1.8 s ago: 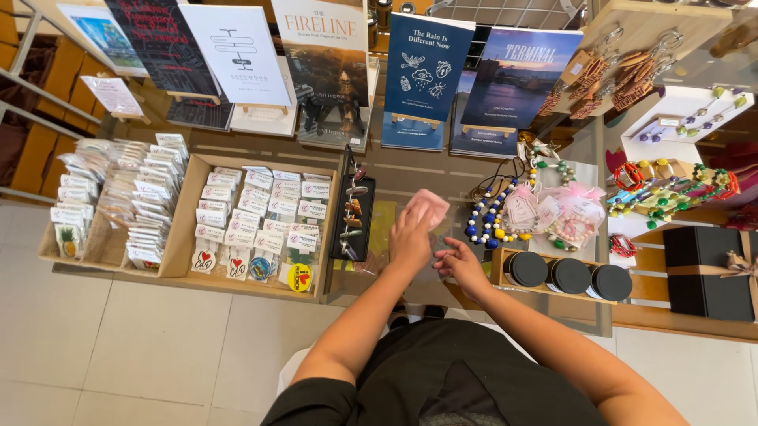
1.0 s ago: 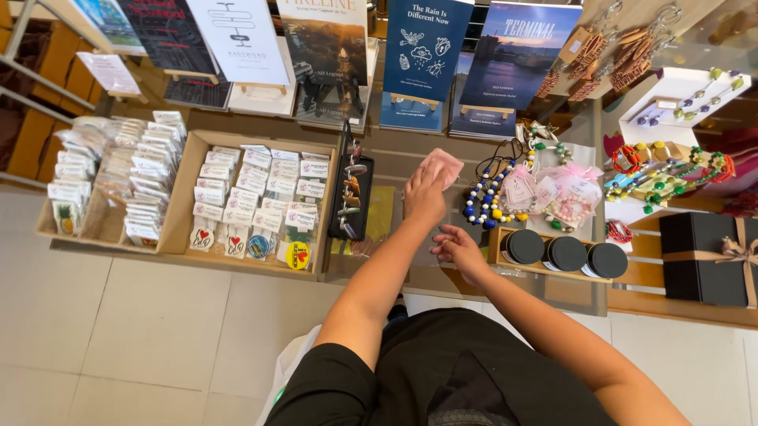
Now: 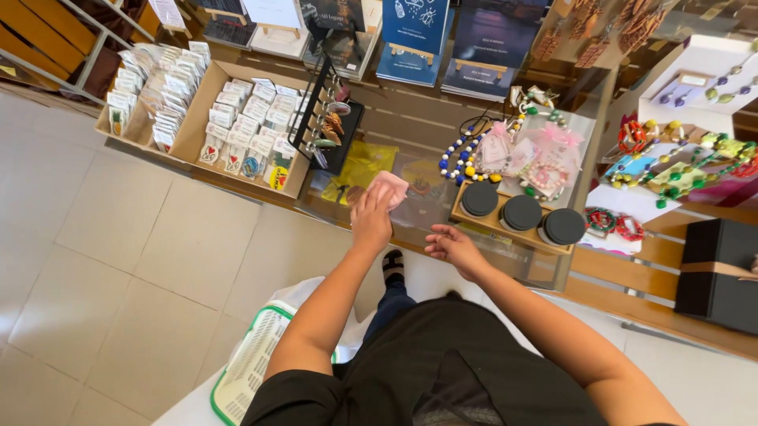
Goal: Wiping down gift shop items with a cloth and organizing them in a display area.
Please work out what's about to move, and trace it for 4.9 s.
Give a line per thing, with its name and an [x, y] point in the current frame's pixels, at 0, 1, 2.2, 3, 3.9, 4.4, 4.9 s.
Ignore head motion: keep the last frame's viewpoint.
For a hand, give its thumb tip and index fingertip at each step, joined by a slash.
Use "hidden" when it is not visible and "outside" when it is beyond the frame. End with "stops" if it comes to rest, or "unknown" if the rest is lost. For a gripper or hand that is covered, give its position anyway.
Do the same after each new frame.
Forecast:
pink cleaning cloth: [387, 191] [359, 206] [405, 175] [410, 157] [447, 108] [403, 120] [398, 182]
left hand: [385, 211]/[393, 191] [361, 228]/[365, 207] [397, 200]/[411, 180] [402, 180]/[415, 162] [438, 131]/[453, 112] [397, 143]/[407, 122] [389, 204]/[402, 187]
right hand: [439, 239]/[434, 228] [444, 239]/[440, 228] [423, 232]/[423, 223] [420, 217]/[420, 209] stops

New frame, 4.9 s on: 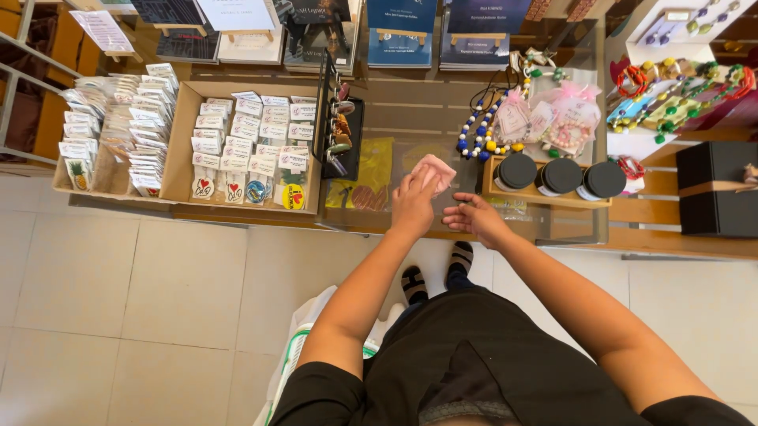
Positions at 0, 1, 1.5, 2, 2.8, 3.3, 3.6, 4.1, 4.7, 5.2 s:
pink cleaning cloth: [434, 174] [467, 211] [525, 221] [506, 213] [601, 234] [512, 226] [508, 217] [581, 225] [578, 215] [571, 221]
left hand: [429, 198]/[438, 178] [472, 238]/[477, 214] [531, 248]/[536, 225] [506, 238]/[516, 217] [598, 256]/[611, 240] [510, 242]/[520, 226] [509, 226]/[516, 216] [566, 231]/[585, 222] [568, 210]/[579, 206] [496, 191]/[489, 174]
right hand: [462, 205]/[456, 195] [527, 229]/[516, 217] [566, 231]/[554, 220] [589, 223]/[579, 213] [619, 204]/[615, 192] [586, 197]/[592, 174] [587, 193]/[591, 172] [613, 205]/[620, 198] [614, 208]/[613, 194] [629, 175]/[612, 168]

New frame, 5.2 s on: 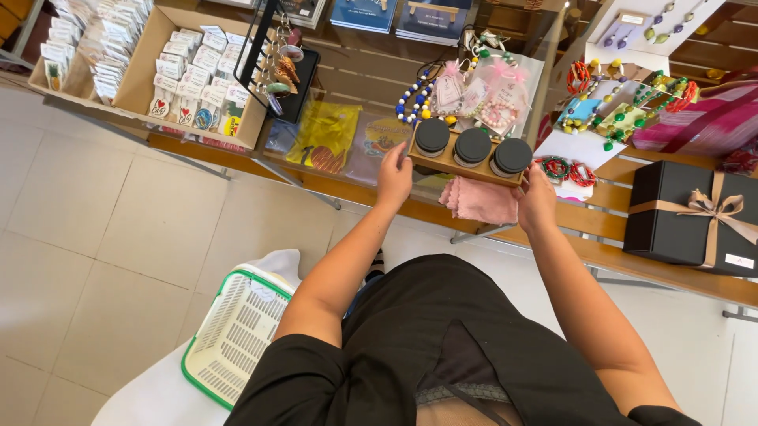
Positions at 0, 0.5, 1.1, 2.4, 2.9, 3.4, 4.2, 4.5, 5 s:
pink cleaning cloth: [481, 200] [481, 200] [481, 200] [481, 200] [481, 200] [481, 200] [462, 188] [446, 159] [499, 175]
wooden tray with three black-lidded jars: [470, 150] [466, 151] [416, 149] [317, 151] [312, 149] [319, 144] stops
left hand: [408, 161]/[406, 144] [408, 166]/[405, 143] [361, 168]/[356, 145] [260, 167]/[252, 143] [276, 170]/[243, 149] [341, 188]/[332, 177] [458, 202]/[474, 170] [438, 171]/[440, 152] [494, 187]/[505, 168]
right hand: [537, 163]/[528, 156] [528, 151]/[525, 157] [457, 141]/[461, 148] [327, 143]/[345, 143] [342, 154]/[350, 153] [436, 173]/[436, 160] [474, 176]/[472, 159] [505, 178]/[503, 162] [548, 189]/[550, 172]

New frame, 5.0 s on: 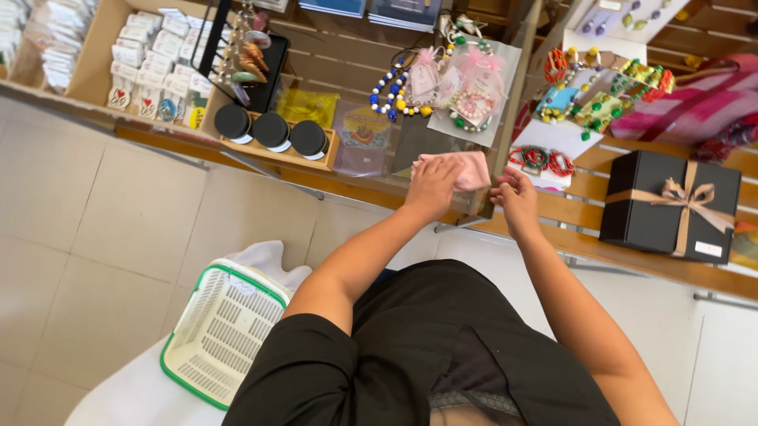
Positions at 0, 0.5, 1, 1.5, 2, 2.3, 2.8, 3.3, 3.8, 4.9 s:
pink cleaning cloth: [458, 172] [427, 163] [410, 164] [410, 164] [410, 164] [410, 164] [410, 164] [410, 164] [424, 161] [466, 179]
wooden tray with three black-lidded jars: [275, 135] [275, 135] [275, 135] [281, 145] [290, 141] [298, 124] [283, 91] [295, 81] stops
left hand: [452, 184]/[463, 165] [414, 177]/[421, 165] [208, 153]/[196, 133] [197, 156]/[194, 138] [227, 172]/[220, 156] [261, 183]/[250, 167] [270, 167]/[265, 149] [316, 172]/[318, 163] [391, 171]/[402, 154] [455, 193]/[476, 181]
right hand: [504, 186]/[507, 169] [436, 168]/[435, 149] [336, 175]/[342, 160] [318, 168]/[326, 151] [328, 148]/[334, 129] [322, 128]/[332, 105] [297, 119]/[296, 99] [318, 121]/[313, 108] [454, 157]/[458, 146] [515, 155]/[509, 145]

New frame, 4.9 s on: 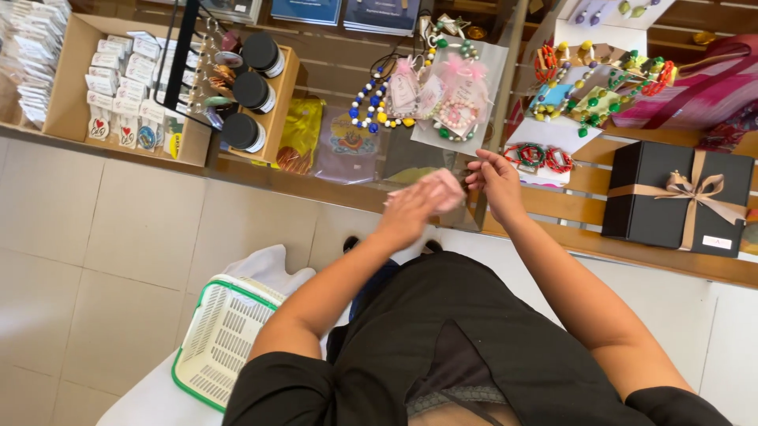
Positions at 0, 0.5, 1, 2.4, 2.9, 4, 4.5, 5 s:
pink cleaning cloth: [436, 192] [473, 175] [437, 185] [333, 152] [322, 102] [325, 115] [385, 168] [412, 176]
left hand: [425, 208]/[445, 195] [475, 193]/[488, 175] [431, 197]/[447, 189] [326, 171]/[337, 154] [326, 118]/[326, 97] [327, 134]/[329, 110] [390, 190]/[393, 163] [410, 200]/[419, 175]
right hand: [485, 164]/[479, 152] [512, 173]/[509, 160] [489, 186]/[486, 173] [376, 142]/[375, 135] [342, 126]/[343, 114] [382, 168]/[378, 158] [447, 184]/[444, 173] [470, 181]/[466, 168]

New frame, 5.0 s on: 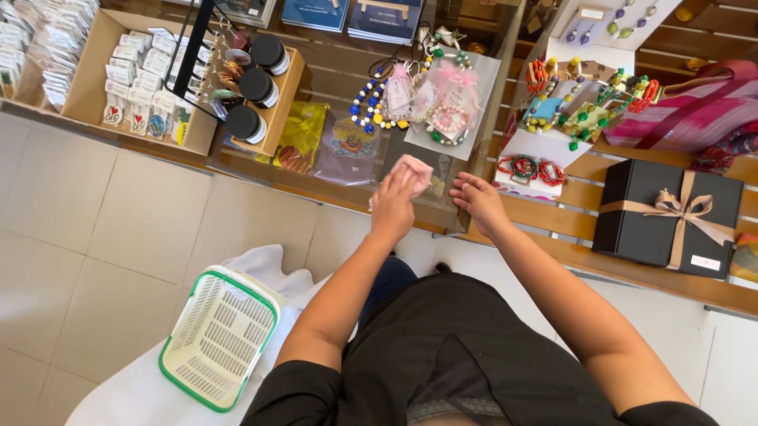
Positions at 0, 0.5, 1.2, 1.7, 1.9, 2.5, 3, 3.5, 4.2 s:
pink cleaning cloth: [409, 178] [391, 164] [394, 170] [432, 190] [438, 197] [428, 193] [440, 198] [412, 188] [412, 184]
left hand: [406, 201]/[416, 177] [393, 187]/[400, 162] [397, 192]/[403, 167] [436, 212]/[439, 189] [432, 213]/[443, 194] [425, 213]/[430, 190] [434, 221]/[449, 198] [414, 199]/[427, 180] [367, 187]/[368, 187]
right hand: [465, 186]/[462, 174] [464, 178]/[462, 169] [455, 182]/[452, 176] [470, 178]/[462, 173] [480, 170]/[471, 163] [444, 127]/[442, 125] [393, 105]/[403, 86] [408, 141]/[404, 124] [410, 183]/[408, 166]

